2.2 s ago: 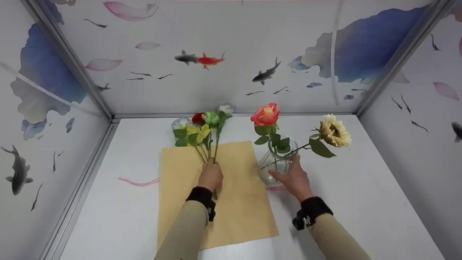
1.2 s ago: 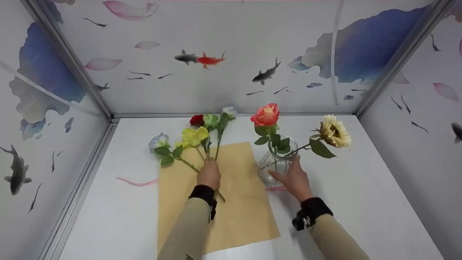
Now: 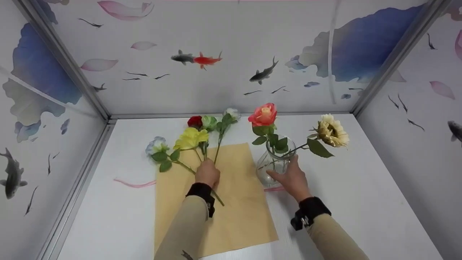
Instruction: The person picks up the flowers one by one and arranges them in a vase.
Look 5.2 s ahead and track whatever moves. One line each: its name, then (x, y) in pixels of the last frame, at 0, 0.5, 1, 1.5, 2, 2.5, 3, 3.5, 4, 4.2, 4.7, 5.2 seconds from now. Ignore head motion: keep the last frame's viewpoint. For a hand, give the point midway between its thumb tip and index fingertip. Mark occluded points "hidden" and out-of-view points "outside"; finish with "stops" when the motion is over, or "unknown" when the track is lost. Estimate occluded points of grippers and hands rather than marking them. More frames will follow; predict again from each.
long-stemmed pale blue rose: (222, 131) (225, 127) (225, 126) (223, 122) (219, 113) (219, 108) (214, 99) (199, 97) (193, 102) (195, 103) (209, 108) (242, 101)
left hand: (219, 171) (220, 161) (224, 158) (227, 154) (229, 149) (232, 145) (240, 138) (243, 133) (244, 130) (246, 129) (256, 132) (269, 138)

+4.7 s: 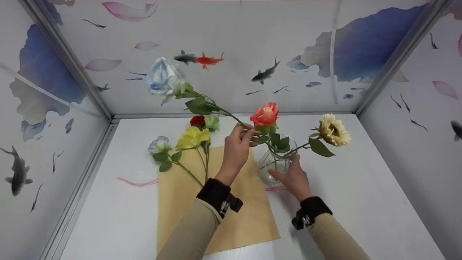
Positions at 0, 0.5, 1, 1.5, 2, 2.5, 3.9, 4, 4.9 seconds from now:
long-stemmed pale blue rose: (211, 107) (244, 101) (272, 104) (302, 112) (306, 113) (304, 110) (299, 113) stops
left hand: (258, 131) (270, 137) (276, 142) (282, 148) (283, 149) (283, 150) (282, 152) (280, 153) (256, 154)

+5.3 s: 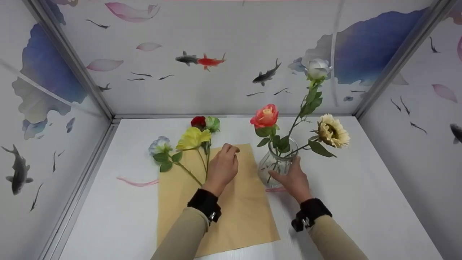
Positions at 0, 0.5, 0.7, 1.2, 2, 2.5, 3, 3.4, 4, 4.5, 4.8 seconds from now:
yellow flower with thin stem: (197, 149) (197, 149) (197, 149) (197, 149) (197, 150) (195, 151) (192, 152) (191, 151) (196, 152) (208, 144) (213, 134)
left hand: (241, 154) (225, 157) (221, 159) (217, 168) (215, 173) (214, 169) (209, 165) (203, 162) (203, 159) (212, 152) (219, 145)

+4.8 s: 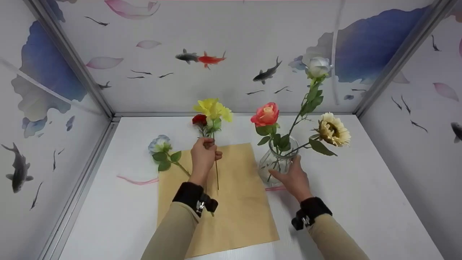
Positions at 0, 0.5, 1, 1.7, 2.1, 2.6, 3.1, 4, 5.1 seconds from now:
yellow flower with thin stem: (214, 132) (232, 119) (246, 113) (251, 108) (254, 107) (259, 104) (257, 105) (267, 110) (285, 122)
left hand: (219, 144) (238, 134) (253, 130) (261, 123) (265, 119) (270, 117) (269, 115) (275, 121) (282, 138)

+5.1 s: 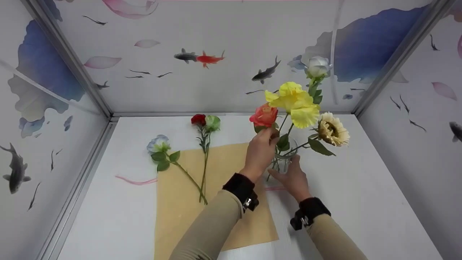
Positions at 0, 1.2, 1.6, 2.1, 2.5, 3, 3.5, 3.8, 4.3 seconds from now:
yellow flower with thin stem: (284, 121) (287, 135) stops
left hand: (281, 138) (276, 148) (265, 152) (245, 156) (228, 159) (208, 161) (196, 164) (192, 168) (192, 172)

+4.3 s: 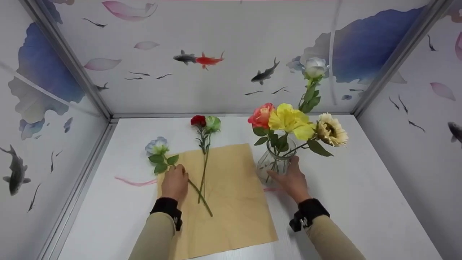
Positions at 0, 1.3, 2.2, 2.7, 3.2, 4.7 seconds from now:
shorter pale blue rose: (169, 164) (164, 158) (178, 127) (190, 117) (206, 110) (229, 101)
left hand: (191, 173) (182, 163) (197, 139) (205, 131) (222, 124) (240, 111)

